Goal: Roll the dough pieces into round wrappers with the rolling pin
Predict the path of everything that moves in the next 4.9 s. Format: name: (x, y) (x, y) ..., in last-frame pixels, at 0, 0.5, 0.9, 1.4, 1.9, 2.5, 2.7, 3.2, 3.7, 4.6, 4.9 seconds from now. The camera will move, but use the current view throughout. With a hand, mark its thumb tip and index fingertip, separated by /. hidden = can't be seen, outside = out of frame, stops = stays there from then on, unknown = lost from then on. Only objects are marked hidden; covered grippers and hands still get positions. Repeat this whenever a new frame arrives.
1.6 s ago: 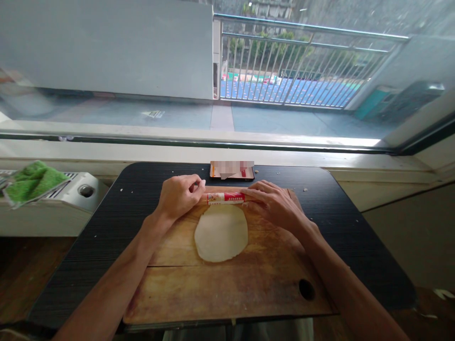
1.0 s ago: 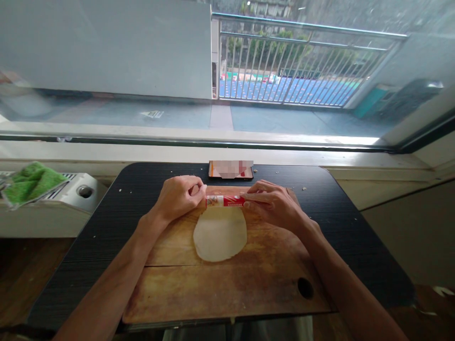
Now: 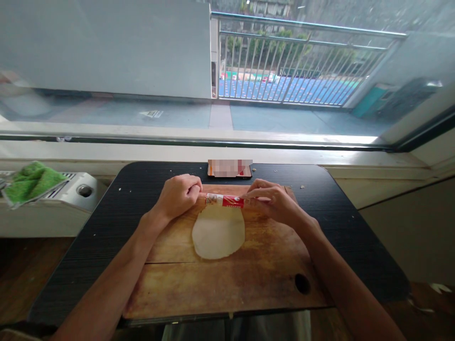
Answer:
wooden rolling pin with red and white label: (224, 201) (224, 205) (224, 212) (223, 218) (224, 216) (224, 229) (224, 221) (222, 212) (223, 214) (223, 238) (223, 232)
left hand: (195, 185)/(197, 194) (195, 193)/(190, 200) (192, 201)/(186, 207) (191, 207)/(182, 213) (195, 196)/(201, 191) (193, 209)/(200, 193) (192, 201)/(197, 186) (192, 188)/(198, 174) (195, 198)/(198, 181) (193, 228)/(188, 200) (194, 213)/(189, 186)
right hand: (246, 198)/(239, 200) (244, 203)/(238, 204) (242, 210)/(240, 212) (244, 218)/(246, 223) (245, 194)/(241, 177) (252, 211)/(247, 186) (248, 201)/(245, 179) (249, 184)/(247, 167) (249, 200)/(246, 178) (249, 228)/(250, 205) (248, 214)/(246, 190)

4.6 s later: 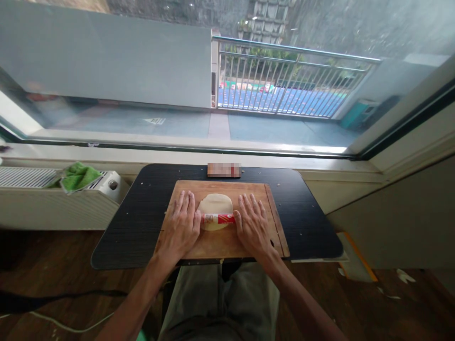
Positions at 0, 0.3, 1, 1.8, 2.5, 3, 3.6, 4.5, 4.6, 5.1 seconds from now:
wooden rolling pin with red and white label: (218, 218) (219, 214) (218, 205) (218, 223) (214, 218) (213, 217) (214, 214) (215, 207) (214, 207) (215, 202)
left hand: (198, 210)/(194, 192) (199, 200)/(195, 182) (199, 187)/(194, 175) (184, 214)/(187, 208) (191, 201)/(195, 197) (195, 198)/(193, 190) (197, 198)/(197, 195) (194, 188)/(195, 188) (194, 185)/(195, 185) (195, 185)/(196, 182)
right hand: (237, 211)/(238, 196) (236, 202)/(236, 186) (235, 192)/(233, 177) (246, 211)/(244, 210) (240, 202)/(237, 208) (235, 200)/(234, 208) (235, 201)/(235, 208) (236, 189)/(235, 197) (236, 187)/(235, 196) (236, 184)/(235, 184)

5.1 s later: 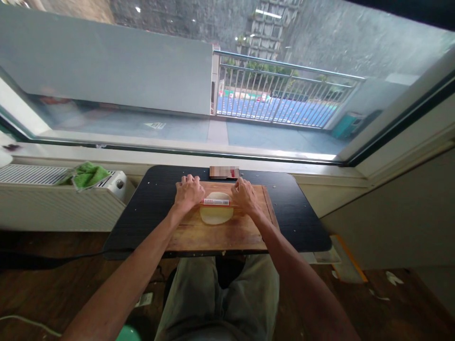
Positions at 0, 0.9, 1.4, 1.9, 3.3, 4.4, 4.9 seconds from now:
left hand: (199, 185)/(199, 184) (200, 192)/(200, 189) (203, 186)/(203, 184) (203, 182)/(203, 180) (204, 184)/(204, 182) (205, 196)/(203, 193) (206, 186)/(204, 187)
right hand: (236, 186)/(235, 186) (234, 195)/(236, 186) (235, 191)/(235, 183) (235, 186)/(236, 178) (236, 190)/(235, 181) (236, 200)/(239, 189) (235, 191)/(236, 182)

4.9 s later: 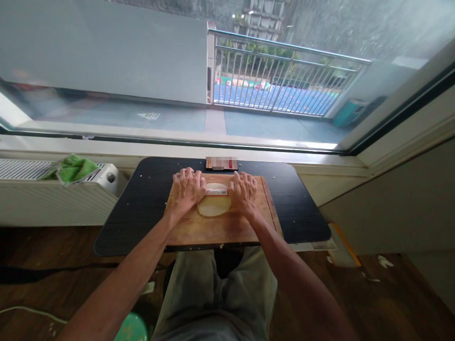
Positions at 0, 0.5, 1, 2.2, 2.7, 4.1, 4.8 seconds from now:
left hand: (202, 178)/(200, 178) (201, 180)/(200, 177) (202, 188)/(200, 183) (202, 173)/(203, 166) (203, 169)/(204, 163) (199, 177)/(198, 166) (199, 169)/(198, 164)
right hand: (233, 182)/(234, 173) (233, 183)/(234, 174) (234, 190)/(237, 179) (230, 173)/(231, 169) (231, 167)/(232, 164) (234, 181)/(236, 168) (231, 171)/(233, 159)

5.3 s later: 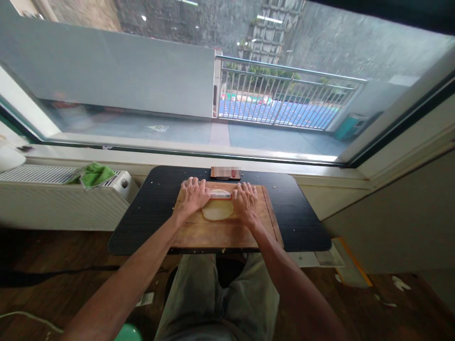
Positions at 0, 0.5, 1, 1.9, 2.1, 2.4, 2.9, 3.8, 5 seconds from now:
wooden rolling pin with red and white label: (219, 197) (219, 196) (221, 189) (220, 196) (221, 196) (219, 195) (220, 188) (221, 205) (219, 208)
left hand: (206, 186)/(205, 184) (207, 185)/(206, 183) (209, 175)/(208, 172) (209, 188)/(207, 179) (210, 191)/(207, 182) (210, 187)/(207, 181) (211, 176)/(209, 170) (210, 199)/(207, 195) (202, 193)/(200, 181)
right hand: (236, 190)/(236, 185) (237, 190)/(240, 182) (235, 180)/(236, 169) (236, 193)/(239, 185) (237, 196)/(240, 186) (237, 191)/(242, 183) (234, 180)/(239, 170) (239, 206)/(240, 194) (238, 197)/(238, 185)

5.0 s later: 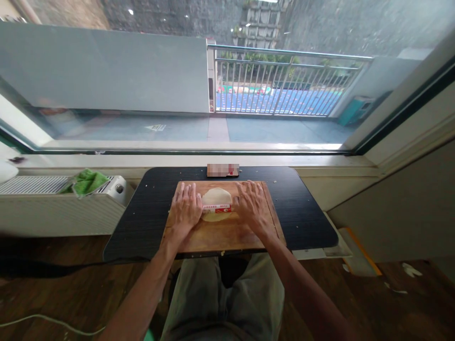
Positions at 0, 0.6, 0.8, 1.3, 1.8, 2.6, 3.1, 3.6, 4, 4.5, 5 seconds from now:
wooden rolling pin with red and white label: (217, 208) (217, 200) (217, 202) (218, 209) (218, 202) (218, 200) (218, 200) (218, 196) (217, 196) (217, 196) (219, 190)
left hand: (198, 194)/(196, 182) (201, 180)/(198, 172) (200, 185)/(197, 177) (199, 199)/(199, 192) (199, 187)/(199, 179) (200, 184)/(198, 177) (200, 184)/(199, 178) (204, 174)/(204, 169) (203, 179)/(202, 171) (201, 181)/(200, 174) (202, 174)/(201, 169)
right hand: (236, 195)/(236, 183) (238, 183)/(238, 180) (238, 186)/(238, 180) (240, 199)/(239, 184) (240, 189)/(239, 177) (237, 188)/(237, 178) (236, 191)/(237, 180) (237, 185)/(237, 179) (233, 189)/(235, 182) (233, 190)/(235, 183) (234, 176)/(236, 174)

